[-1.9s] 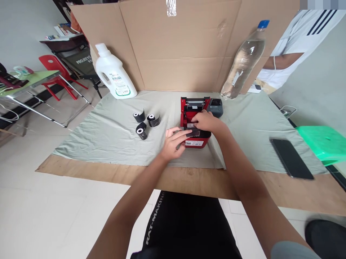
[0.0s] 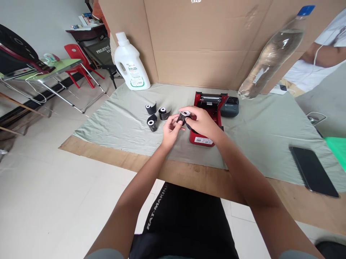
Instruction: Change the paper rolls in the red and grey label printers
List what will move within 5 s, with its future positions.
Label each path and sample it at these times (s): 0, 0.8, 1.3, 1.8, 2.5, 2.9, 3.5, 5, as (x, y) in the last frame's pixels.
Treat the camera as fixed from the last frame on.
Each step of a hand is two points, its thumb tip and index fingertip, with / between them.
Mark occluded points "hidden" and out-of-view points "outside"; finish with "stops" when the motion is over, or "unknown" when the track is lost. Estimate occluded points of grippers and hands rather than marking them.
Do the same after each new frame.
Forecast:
black paper roll with white core: (184, 117) (172, 96) hidden hidden (173, 104) stops
black paper roll with white core: (163, 114) (163, 114) (163, 114) (163, 111) (227, 96) (214, 115) (204, 117) hidden
left hand: (183, 122)/(180, 116) (189, 125)/(184, 118) (188, 127)/(186, 121) (183, 125)/(182, 124) (180, 124)/(181, 124) (182, 124)/(182, 125) (197, 135)/(196, 129) (200, 138)/(204, 126)
right hand: (187, 119)/(178, 113) (173, 98)/(168, 92) unknown

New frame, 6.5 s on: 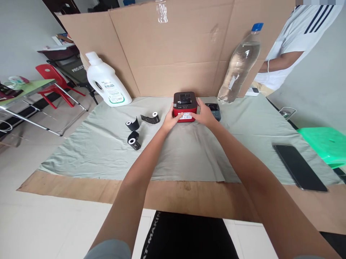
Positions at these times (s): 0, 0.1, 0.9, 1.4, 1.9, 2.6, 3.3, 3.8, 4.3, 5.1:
grey label printer: (214, 112) (209, 111) (188, 151) (190, 150) (191, 151) (189, 149) (192, 149) (189, 147) stops
thin black paper roll: hidden hidden hidden hidden hidden (190, 145) (189, 142) (182, 135) (177, 132) (148, 128)
left hand: (184, 114)/(177, 102) (182, 121)/(175, 109) (180, 142)/(183, 134) (179, 146)/(185, 134) (182, 141)/(186, 132) (181, 134)/(178, 144) (180, 134)/(178, 129) (177, 135)/(181, 135) (178, 136)/(177, 128) (181, 137)/(180, 131)
right hand: (192, 114)/(197, 98) (198, 112)/(208, 98) (182, 159)/(200, 136) (182, 161)/(201, 136) (182, 162)/(202, 136) (184, 158)/(195, 149) (196, 145)/(192, 142) (188, 137)/(185, 133) (179, 133)/(179, 131) (143, 131)/(148, 127)

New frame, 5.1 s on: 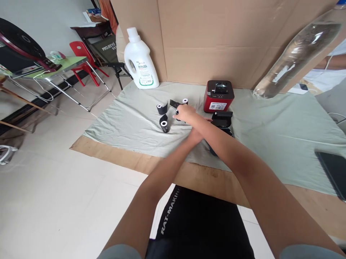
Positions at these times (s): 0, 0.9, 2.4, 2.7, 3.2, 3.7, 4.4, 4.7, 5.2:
grey label printer: (222, 129) (222, 129) (222, 129) (222, 129) (225, 143) (226, 141) (225, 141) stops
black paper roll with white core: (185, 102) (186, 110) (221, 126) (224, 132) (221, 133) (226, 135) hidden hidden hidden
left hand: (211, 127)/(211, 122) (208, 126)/(204, 127) (220, 127)/(215, 125) (220, 129)/(215, 126) (218, 130)/(215, 127) (221, 140)/(223, 140) (221, 147)/(221, 147) (222, 151)/(221, 151) (218, 132)/(216, 126)
right hand: (173, 116)/(177, 114) (184, 104)/(185, 106) (220, 130)/(220, 126) (229, 135)/(226, 132) (226, 132)/(221, 131) (234, 117)/(228, 113) (230, 137)/(227, 128) (229, 134)/(225, 129) (227, 135)/(223, 129)

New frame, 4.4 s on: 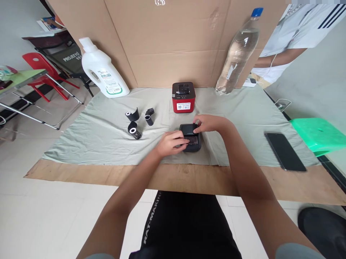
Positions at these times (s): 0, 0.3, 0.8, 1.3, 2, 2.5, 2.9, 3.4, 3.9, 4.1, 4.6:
red label printer: (183, 97) (183, 97) (183, 97) (183, 97) (183, 97) (183, 97) (183, 97) (184, 97) (186, 130) stops
grey label printer: (190, 137) (190, 137) (190, 138) (189, 138) (187, 137) (208, 98) (204, 98) (209, 99) stops
left hand: (186, 143)/(188, 144) (188, 147)/(188, 147) (185, 130)/(183, 125) (186, 134)/(185, 124) (185, 133)/(185, 124) (185, 135)/(186, 129) (182, 132)/(183, 125) (176, 106)/(177, 90) (174, 146)/(173, 128) (174, 145)/(173, 129) (173, 146)/(176, 134)
right hand: (195, 132)/(194, 125) (194, 130)/(192, 126) (193, 131)/(191, 126) (199, 133)/(196, 126) (182, 147)/(196, 138) (204, 107)/(216, 103) (201, 103)/(212, 98) (183, 106)/(189, 90) (187, 144)/(197, 124) stops

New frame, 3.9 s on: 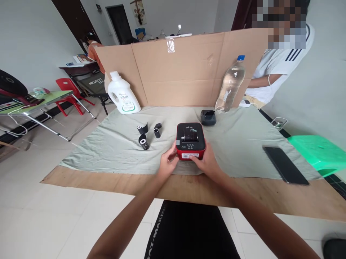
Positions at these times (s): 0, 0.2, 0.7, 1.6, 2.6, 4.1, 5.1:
black paper roll with white core: hidden hidden hidden hidden (189, 131) (162, 124) (178, 125)
left hand: (180, 155)/(179, 139) (180, 154)/(178, 140) (179, 155)/(182, 144) (176, 154)/(181, 141) (183, 142)/(182, 133) (164, 123)/(163, 123) (178, 129)/(175, 123)
right hand: (191, 154)/(199, 136) (190, 156)/(200, 137) (191, 156)/(200, 137) (192, 157)/(198, 137) (198, 116)/(194, 117) (198, 121)/(196, 119) (180, 123)/(179, 123)

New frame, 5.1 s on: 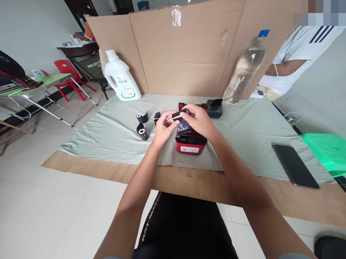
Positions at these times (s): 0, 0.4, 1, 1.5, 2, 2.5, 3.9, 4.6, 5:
black paper roll with white core: (180, 116) (180, 115) (183, 119) (177, 126) (165, 126) (149, 100) (154, 111) stops
black paper roll with white core: (142, 117) (142, 117) (142, 117) (142, 117) (142, 117) (142, 117) (142, 116) (190, 124) (189, 127)
left hand: (179, 121)/(176, 113) (179, 119)/(176, 114) (185, 132)/(180, 116) (177, 134)/(177, 118) (167, 132)/(164, 121) (151, 103)/(150, 98) (139, 116)/(138, 113) (186, 121)/(185, 120) (182, 135)/(185, 128)
right hand: (181, 114)/(181, 114) (182, 117)/(179, 113) (179, 120)/(180, 107) (174, 126)/(174, 113) (166, 130)/(162, 122) (145, 175)/(135, 165) (150, 168)/(144, 161) (198, 125)/(193, 125) (197, 129)/(194, 131)

